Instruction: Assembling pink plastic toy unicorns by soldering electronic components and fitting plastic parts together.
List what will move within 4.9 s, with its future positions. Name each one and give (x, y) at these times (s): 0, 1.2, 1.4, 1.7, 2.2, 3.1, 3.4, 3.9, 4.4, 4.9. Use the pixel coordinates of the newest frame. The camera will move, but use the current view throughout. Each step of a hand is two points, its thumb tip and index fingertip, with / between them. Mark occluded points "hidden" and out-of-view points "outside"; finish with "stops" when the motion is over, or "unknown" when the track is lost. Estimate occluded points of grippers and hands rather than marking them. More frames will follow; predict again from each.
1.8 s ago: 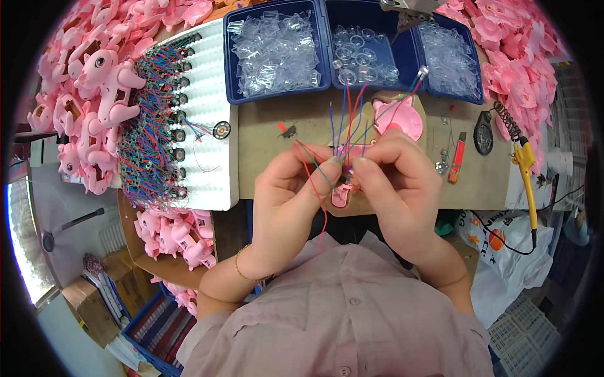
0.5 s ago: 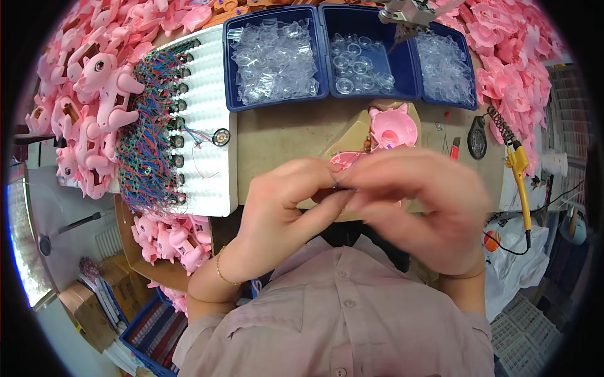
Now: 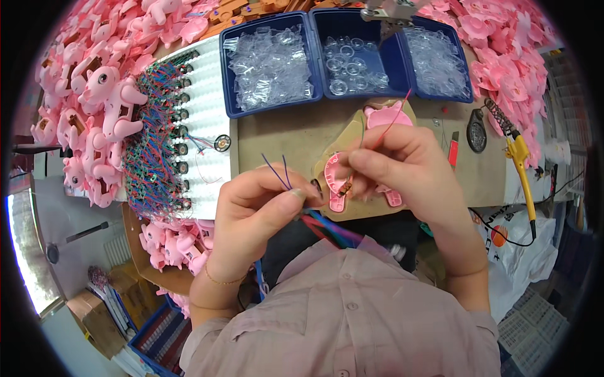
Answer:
yellow soldering gun: (517, 152) (534, 177) (486, 160) (433, 124) (482, 159) (426, 258) (420, 251) (418, 257) (429, 256) (448, 241)
orange motor gearbox: (347, 185) (347, 185) (347, 185) (382, 174) (380, 159) stops
colored wire harness with speaker: (313, 205) (284, 166) (317, 181) (327, 181) (340, 186) (339, 177) (341, 177) (342, 175) stops
left hand: (294, 202)/(303, 204) (310, 169)/(309, 159) (335, 197)/(339, 189) (345, 198)/(351, 190) (346, 205)/(348, 198) (353, 199)/(351, 197) (353, 200)/(352, 199) (355, 200)/(353, 200) (354, 200)/(352, 197) (357, 194)/(355, 190)
right hand: (351, 166)/(341, 168) (528, 202)/(535, 178) (463, 193)/(473, 175) (375, 172)/(404, 143) (456, 196)/(473, 168) (419, 285)/(452, 259) (414, 271)/(423, 242) (416, 278)/(411, 244) (434, 280)/(436, 247) (447, 275)/(477, 237)

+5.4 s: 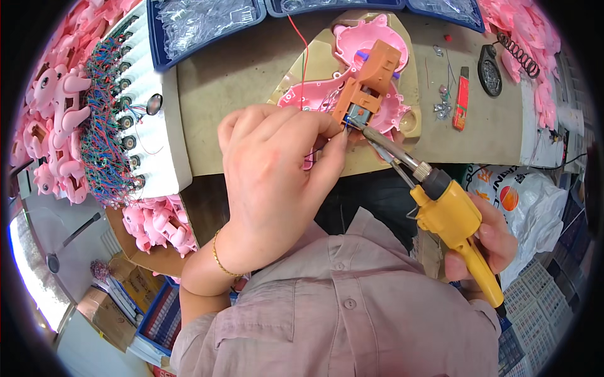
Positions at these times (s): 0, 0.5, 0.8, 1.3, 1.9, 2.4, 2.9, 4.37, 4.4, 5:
yellow soldering gun: (448, 211) (447, 217) (469, 201) (486, 197) (483, 186) (487, 141) (457, 134) (446, 216) (446, 216) (459, 215)
colored wire harness with speaker: (307, 110) (309, 107) (316, 146) (313, 139) (322, 140) (332, 137) (322, 131) (320, 138) stops
left hand: (331, 139)/(324, 137) (334, 138)/(327, 135) (321, 145)/(320, 124) (319, 136)/(305, 74) (326, 149)/(341, 124) (343, 171)/(366, 138) (342, 162)/(344, 151) (343, 146)/(339, 139) stops
right hand: (453, 254)/(485, 201) (454, 256)/(460, 196) (458, 262)/(505, 216) (466, 249)/(517, 209) (475, 242)/(511, 196) (436, 207)/(461, 175) (412, 201)/(456, 149) (450, 244)/(447, 180) (450, 244)/(450, 179) (446, 250)/(472, 181)

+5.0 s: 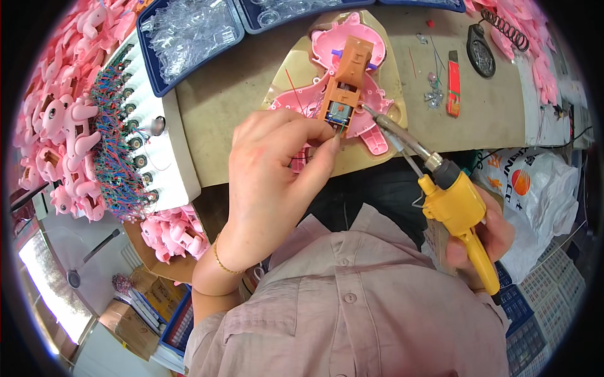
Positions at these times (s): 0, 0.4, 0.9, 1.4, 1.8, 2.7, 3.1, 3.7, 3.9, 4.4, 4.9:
yellow soldering gun: (455, 204) (495, 173) (525, 139) (503, 123) (467, 149) (435, 167) (436, 177) (437, 174) (437, 173) (501, 137) hidden
orange motor gearbox: (346, 85) (346, 85) (348, 61) (300, 101) (313, 99) stops
colored wire harness with speaker: (306, 144) (317, 140) (304, 140) (295, 140) (290, 130) (298, 123) (297, 122) (293, 122) (296, 121) hidden hidden
left hand: (330, 145)/(323, 141) (304, 139)/(304, 105) (360, 84)/(376, 72) (305, 117)/(303, 104) (314, 109)/(308, 105) (323, 106)/(313, 107) (325, 105)/(313, 106) (321, 105)/(308, 108) (322, 105)/(309, 108) (324, 107)/(318, 102) (306, 110)/(303, 104)
right hand: (445, 241)/(465, 167) (490, 216)/(514, 167) (529, 167)/(530, 139) (514, 164)/(518, 127) (475, 229)/(499, 156) (447, 222)/(431, 149) (466, 207)/(421, 170) (435, 213)/(447, 163) (444, 206)/(456, 146) (496, 196)/(521, 150) unknown

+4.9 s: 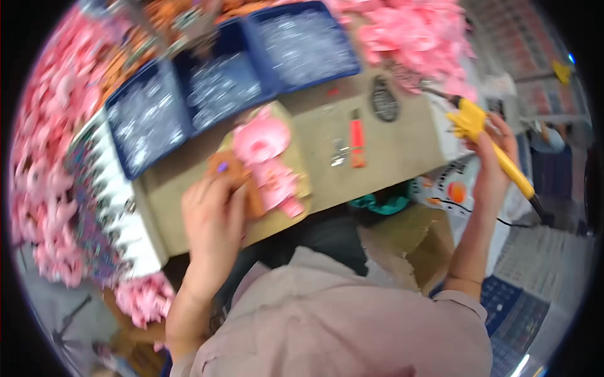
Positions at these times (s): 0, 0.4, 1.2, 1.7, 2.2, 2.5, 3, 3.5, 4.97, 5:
yellow soldering gun: (470, 123) (364, 193) (293, 154) (309, 142) (466, 116) (436, 102) stops
orange motor gearbox: (236, 186) (236, 186) (238, 180) (245, 172) (238, 184) (238, 184) (244, 188) (286, 190) (270, 202) (270, 202)
colored wire harness with speaker: hidden hidden hidden hidden (231, 232) (231, 232) (232, 232) (222, 178) (219, 204) (223, 204)
left hand: (239, 192)/(236, 188) (248, 188)/(244, 186) (263, 202)/(248, 167) (265, 197)/(253, 163) (225, 200)/(218, 179) (188, 228)/(189, 224) (230, 231)/(225, 231) (224, 212)/(213, 184) (228, 234)/(221, 207) (228, 235)/(221, 207)
right hand: (482, 136)/(489, 115) (389, 232)/(407, 182) (273, 196)/(271, 180) (293, 195)/(293, 167) (472, 129)/(480, 109) (425, 137)/(423, 129) (245, 164)/(236, 158) (319, 177)/(318, 167) (223, 193)/(215, 178) (228, 195)/(219, 178)

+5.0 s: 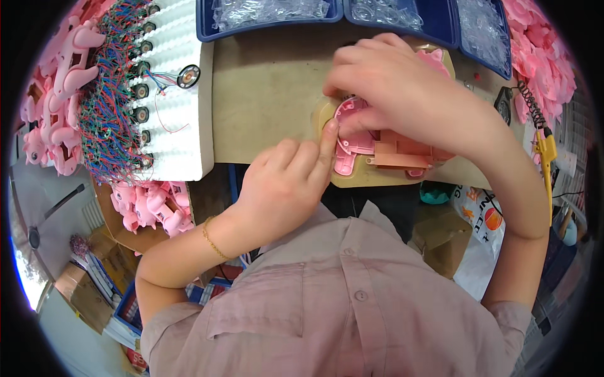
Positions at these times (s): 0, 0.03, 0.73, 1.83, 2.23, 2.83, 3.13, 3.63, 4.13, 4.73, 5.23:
orange motor gearbox: (408, 153) (408, 153) (405, 145) (384, 180) stops
colored wire harness with speaker: (338, 123) (341, 124) (399, 99) (392, 85) (369, 76) (404, 93) (399, 84) (392, 99) (391, 95) (382, 95) (374, 84)
left hand: (318, 161)/(333, 126) (316, 162)/(333, 126) (382, 96)/(384, 84) (384, 88)/(389, 69) (382, 58)/(381, 66) (415, 101)/(404, 85) (409, 77)/(400, 70) (388, 108)/(405, 68) (385, 89)/(379, 80) (381, 99)/(379, 90) (383, 85)/(376, 72)
right hand: (350, 112)/(351, 88) (351, 117)/(350, 90) (436, 153)/(443, 141) (411, 134)/(417, 127) (433, 142)/(438, 128) (458, 110)/(454, 89) (446, 101)/(443, 87) (449, 164)/(448, 148) (390, 128)/(393, 115) (402, 126)/(398, 115) (402, 169)/(408, 145)

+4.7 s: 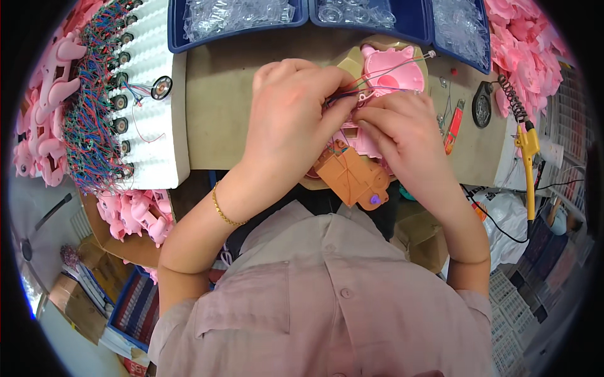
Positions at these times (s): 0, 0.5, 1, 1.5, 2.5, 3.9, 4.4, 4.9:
orange motor gearbox: (353, 176) (353, 176) (365, 141) (360, 132) stops
colored wire harness with speaker: (349, 95) (339, 85) (322, 81) (323, 82) (329, 82) (356, 121) (353, 107) (351, 107)
left hand: (347, 99)/(344, 90) (347, 85)/(340, 72) (318, 72)/(315, 59) (295, 168)/(315, 143) (319, 99)/(302, 93) (341, 127)/(350, 115) (339, 117)/(335, 107) (338, 113)/(333, 107)
right hand: (371, 124)/(366, 114) (372, 168)/(377, 144) (384, 163)/(375, 116) (385, 159)/(363, 109) (367, 59)/(351, 73) (403, 98)/(402, 82) (405, 92)/(407, 77) (391, 94)/(397, 85)

